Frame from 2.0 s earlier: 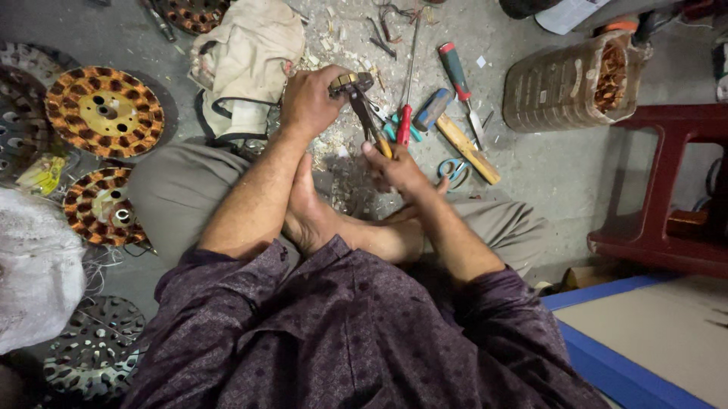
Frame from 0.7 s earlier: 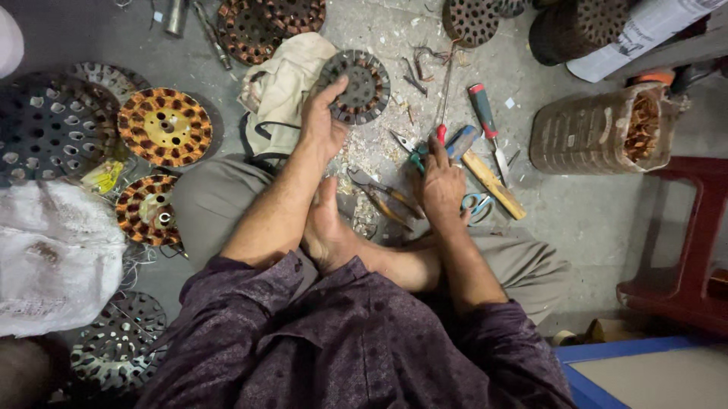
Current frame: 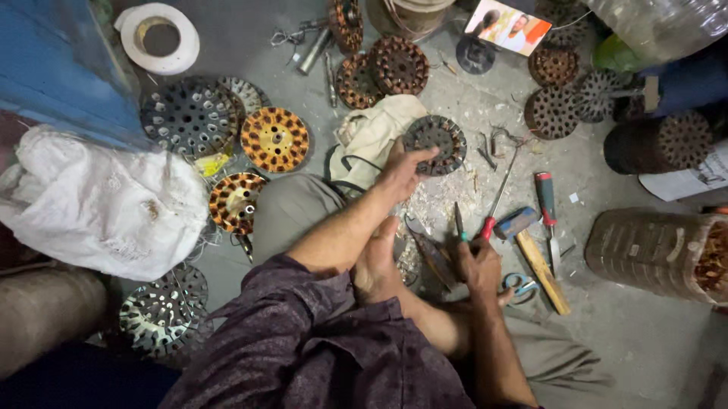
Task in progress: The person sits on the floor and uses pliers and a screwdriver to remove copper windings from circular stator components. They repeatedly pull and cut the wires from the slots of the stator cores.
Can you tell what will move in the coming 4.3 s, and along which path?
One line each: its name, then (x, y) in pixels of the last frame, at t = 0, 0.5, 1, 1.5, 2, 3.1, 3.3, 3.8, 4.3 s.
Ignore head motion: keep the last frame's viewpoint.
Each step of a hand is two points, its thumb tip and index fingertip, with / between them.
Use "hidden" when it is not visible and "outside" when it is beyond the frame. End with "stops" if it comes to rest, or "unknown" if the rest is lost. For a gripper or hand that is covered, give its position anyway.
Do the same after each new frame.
grey stator core with copper remnants: (435, 145) (436, 150) (441, 153) (452, 166) (454, 163) (463, 182) (455, 166) (459, 177) (460, 191)
teal-handled needle-nose pliers: (462, 231) (466, 234) (464, 223) (473, 223) (464, 234) (468, 244) (464, 235) (484, 237) (463, 253)
left hand: (434, 151)/(420, 134) (444, 150)/(445, 142) (448, 151)/(437, 134) (456, 169)/(447, 143) (457, 165)/(454, 143) (461, 177)/(459, 158) (460, 164)/(458, 146) (466, 181)/(452, 149) (468, 191)/(469, 164)
right hand: (462, 242)/(470, 248) (455, 236)/(451, 244) (454, 228)/(446, 236) (462, 228)/(459, 250) (464, 238)/(444, 247) (481, 247)/(458, 273) (459, 243)/(440, 254) (471, 246)/(469, 255) (476, 254)/(453, 283)

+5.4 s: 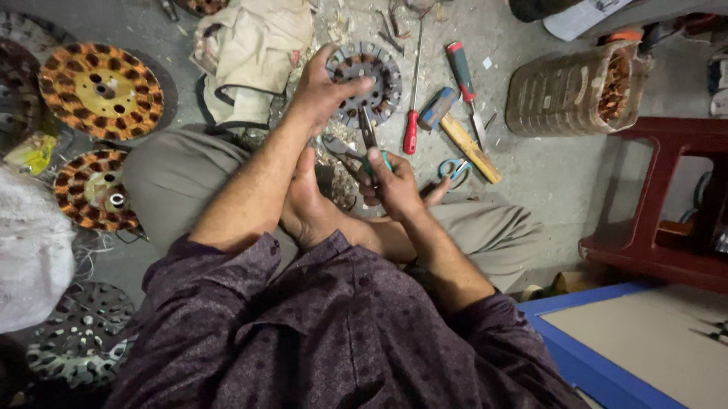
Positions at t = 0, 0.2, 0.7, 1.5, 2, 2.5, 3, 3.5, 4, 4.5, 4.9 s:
grey stator core with copper remnants: (361, 84) (367, 68) (352, 69) (356, 78) (363, 79) (369, 70) (355, 75) (365, 88) (356, 76) (361, 83) (358, 69)
teal-handled needle-nose pliers: (372, 147) (370, 134) (390, 140) (378, 156) (371, 146) (365, 138) (384, 141) (379, 155) (371, 160) (368, 141) (354, 145)
left hand: (368, 83)/(348, 44) (365, 76)/(352, 45) (357, 64)/(344, 39) (358, 68)/(341, 39) (364, 75)/(355, 48) (361, 73)/(357, 51) (360, 69)/(342, 47) (364, 81)/(346, 51) (355, 70)/(346, 49) (363, 76)/(335, 47) (357, 66)/(345, 46)
right hand: (376, 150)/(371, 173) (376, 138)/(366, 160) (389, 152)/(377, 152) (387, 168)/(373, 179) (390, 142)/(376, 171) (365, 149)/(353, 163) (380, 150)/(372, 148) (396, 149)/(386, 179) (385, 162)/(364, 179) (376, 145)/(373, 174) (359, 155)/(343, 166)

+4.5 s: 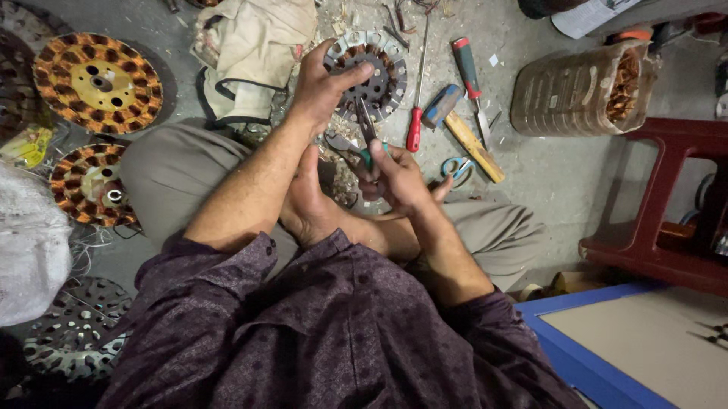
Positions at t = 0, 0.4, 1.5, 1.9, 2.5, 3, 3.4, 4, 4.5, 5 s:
grey stator core with copper remnants: (364, 77) (362, 63) (371, 82) (359, 66) (360, 68) (373, 88) (378, 72) (357, 74) (370, 89) (353, 67)
teal-handled needle-nose pliers: (370, 137) (356, 141) (383, 145) (377, 136) (401, 143) (391, 149) (389, 137) (398, 141) (387, 158) (376, 155)
left hand: (367, 70)/(338, 39) (361, 60)/(349, 39) (368, 72)/(368, 57) (364, 64)/(353, 46) (363, 65)/(354, 44) (377, 85)/(371, 61) (365, 66)/(367, 56) (362, 64)/(352, 50) (376, 84)/(372, 64) (358, 56)/(350, 40)
right hand: (378, 141)/(374, 170) (360, 152)/(344, 163) (403, 145)/(393, 179) (391, 129)/(365, 146) (396, 154)/(390, 160) (407, 146)/(400, 180) (403, 140)/(391, 170) (397, 155)/(397, 167) (405, 158)/(398, 185) (380, 165)/(368, 171)

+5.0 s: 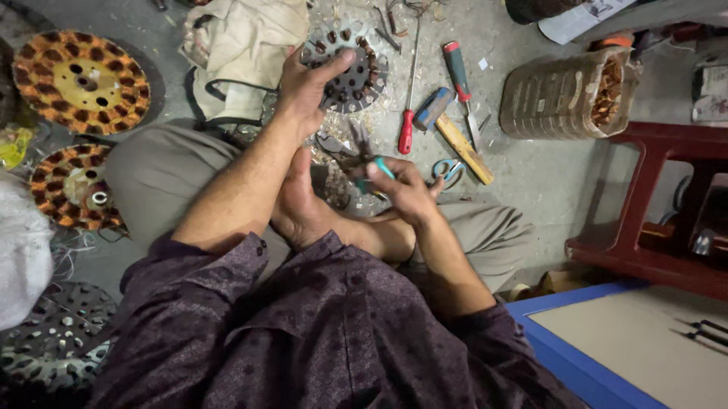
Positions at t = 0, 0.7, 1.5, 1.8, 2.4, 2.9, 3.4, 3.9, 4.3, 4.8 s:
grey stator core with copper remnants: (345, 68) (361, 86) (359, 81) (358, 83) (350, 72) (361, 86) (354, 75) (360, 82) (358, 87) (350, 67)
teal-handled needle-nose pliers: (367, 156) (380, 147) (370, 152) (368, 143) (385, 145) (379, 153) (373, 158) (370, 153) (364, 143) (381, 149)
left hand: (350, 57)/(341, 41) (366, 82)/(361, 59) (362, 73)/(355, 54) (364, 77)/(353, 52) (353, 65)/(342, 46) (364, 79)/(347, 48) (355, 65)/(339, 39) (360, 76)/(340, 47) (364, 75)/(354, 51) (350, 61)/(338, 43)
right hand: (371, 166)/(359, 172) (386, 153)/(383, 178) (391, 146)/(372, 168) (372, 155)/(370, 180) (382, 161)/(373, 169) (386, 155)/(376, 186) (391, 161)/(365, 178) (393, 147)/(367, 171) (366, 154)/(361, 175) (377, 161)/(369, 154)

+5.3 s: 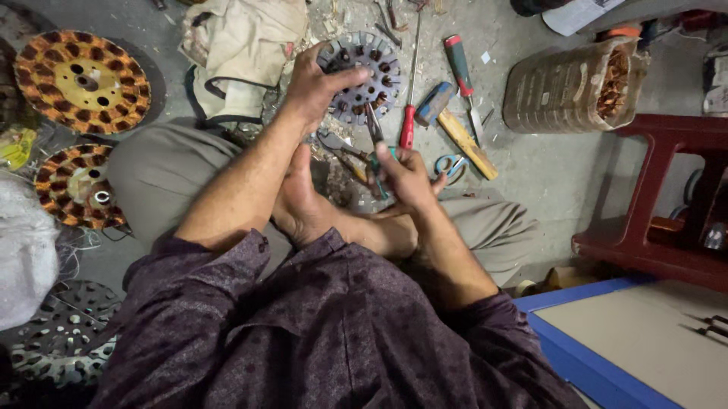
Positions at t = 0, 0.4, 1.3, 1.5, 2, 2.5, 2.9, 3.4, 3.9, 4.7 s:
grey stator core with copper remnants: (359, 77) (359, 75) (359, 74) (354, 70) (351, 60) (350, 67) (347, 61) (361, 75) stops
teal-handled needle-nose pliers: (378, 140) (378, 150) (366, 138) (362, 132) (371, 143) (376, 128) (387, 141) (382, 136) (380, 159) (370, 136)
left hand: (362, 74)/(357, 53) (361, 69)/(336, 44) (361, 70)/(353, 46) (359, 63)/(343, 38) (354, 57)/(342, 38) (346, 55)/(340, 45) (352, 55)/(339, 37) (366, 75)/(346, 45) (357, 63)/(346, 37) (361, 67)/(349, 39)
right hand: (379, 145)/(378, 173) (394, 162)/(382, 181) (381, 141)/(376, 171) (366, 141)/(363, 163) (370, 153)/(357, 153) (362, 133)/(356, 121) (382, 149)/(371, 148) (382, 147)/(381, 171) (390, 174)/(375, 186) (369, 151)/(372, 173)

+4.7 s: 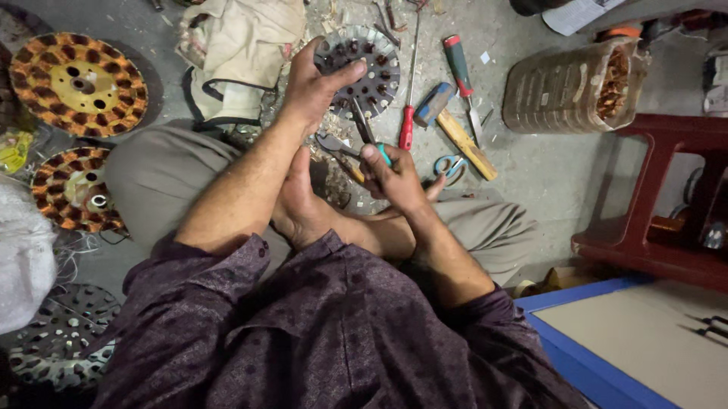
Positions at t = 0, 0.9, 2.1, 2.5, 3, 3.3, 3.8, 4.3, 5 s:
grey stator core with copper remnants: (357, 73) (363, 82) (339, 54) (358, 66) (353, 71) (335, 59) (335, 58) (339, 59) (352, 73)
teal-handled needle-nose pliers: (369, 136) (381, 140) (394, 128) (394, 124) (373, 156) (459, 138) (590, 129) (395, 127) (376, 128)
left hand: (359, 67)/(347, 39) (368, 81)/(343, 40) (345, 51)/(333, 29) (367, 72)/(350, 46) (361, 69)/(333, 43) (344, 61)/(335, 38) (343, 66)/(335, 39) (346, 62)/(337, 43) (358, 72)/(358, 60)
right hand: (368, 151)/(370, 174) (400, 140)/(392, 172) (384, 143)/(380, 135) (385, 138)/(391, 140) (364, 168)/(386, 166) (450, 146)/(463, 134) (570, 135)/(581, 137) (385, 140)/(390, 148) (388, 142)/(375, 155)

